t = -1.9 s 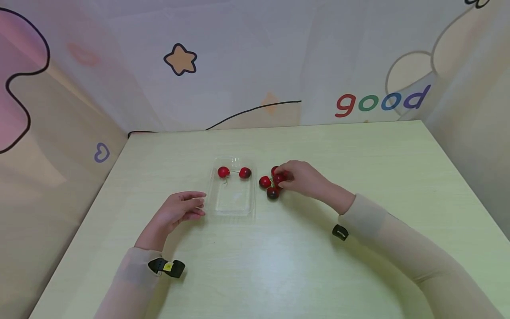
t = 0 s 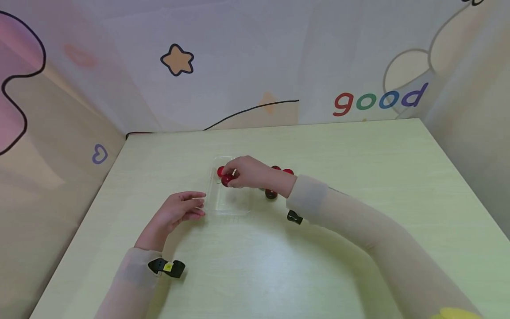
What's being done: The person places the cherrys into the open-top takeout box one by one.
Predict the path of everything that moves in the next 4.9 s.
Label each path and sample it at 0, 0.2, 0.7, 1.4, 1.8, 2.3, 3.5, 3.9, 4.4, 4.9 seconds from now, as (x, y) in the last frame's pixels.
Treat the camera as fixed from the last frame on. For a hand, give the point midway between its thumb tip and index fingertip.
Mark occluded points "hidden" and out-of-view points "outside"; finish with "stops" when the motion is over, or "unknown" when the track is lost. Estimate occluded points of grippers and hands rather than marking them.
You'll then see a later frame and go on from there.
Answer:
dark red cherry: (227, 180) (224, 182) (221, 183) stops

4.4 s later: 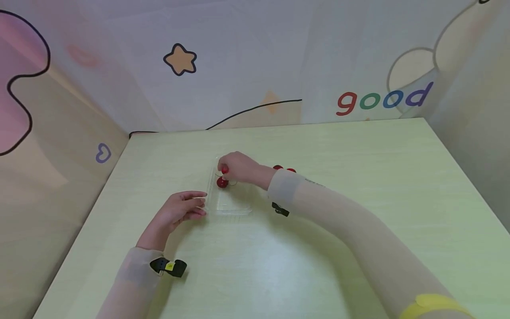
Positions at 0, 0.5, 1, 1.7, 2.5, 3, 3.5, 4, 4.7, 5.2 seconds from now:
right hand: (226, 174) (233, 171) (250, 164) (276, 168) (291, 174) stops

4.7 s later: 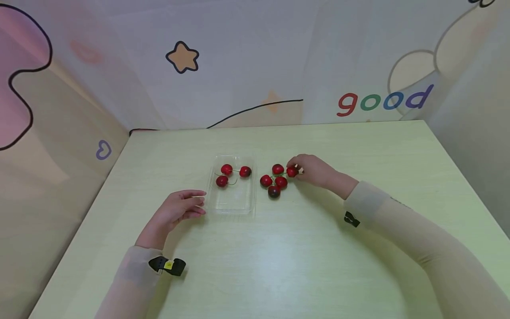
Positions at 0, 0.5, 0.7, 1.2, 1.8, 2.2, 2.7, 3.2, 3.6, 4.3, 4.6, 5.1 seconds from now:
dark red cherry: (292, 171) (293, 168) (293, 168) (290, 165) (277, 165) (264, 166) (254, 167) (245, 170) (240, 171) (241, 175) stops
right hand: (292, 172) (292, 170) (292, 170) (289, 168) (278, 168) (266, 169) (256, 169) (248, 170) (243, 172) (243, 177) stops

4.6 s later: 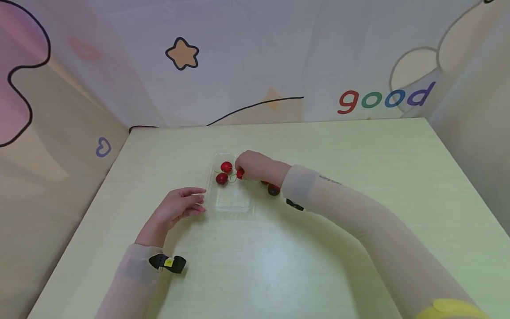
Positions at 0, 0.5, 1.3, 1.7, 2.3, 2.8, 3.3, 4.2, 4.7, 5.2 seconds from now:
right hand: (244, 176) (246, 176) (246, 175) (246, 178) (247, 178) (247, 178) (247, 177) (241, 167) (257, 164) (270, 169)

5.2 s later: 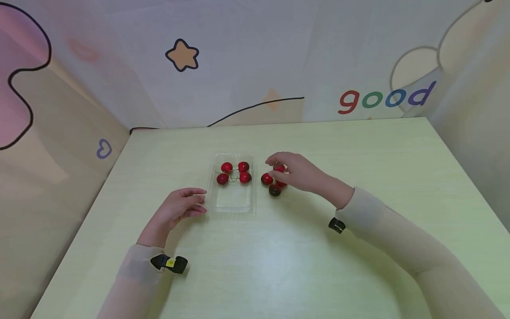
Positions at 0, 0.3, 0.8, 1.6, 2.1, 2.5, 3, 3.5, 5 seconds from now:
dark red cherry: (281, 183) (281, 183) (281, 183) (282, 180) (281, 180) (281, 180) (282, 180) (282, 180) (280, 171)
right hand: (270, 169) (278, 173) (284, 181) (282, 180) (281, 180) (281, 180) (281, 180) (281, 180) (280, 172)

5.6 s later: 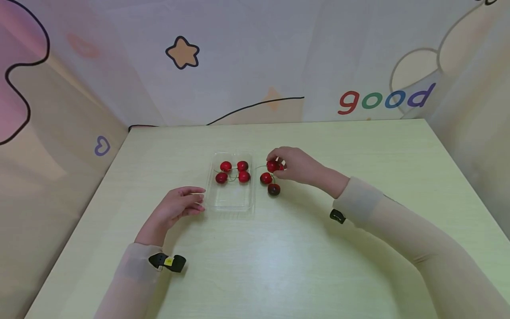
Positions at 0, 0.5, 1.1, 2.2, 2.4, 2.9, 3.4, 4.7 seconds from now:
dark red cherry: (273, 166) (261, 167) (252, 172) (241, 178) (240, 178) (240, 181) (241, 182) (241, 186)
right hand: (273, 168) (262, 170) (253, 173) (242, 178) (241, 180) (241, 182) (244, 183) (247, 185)

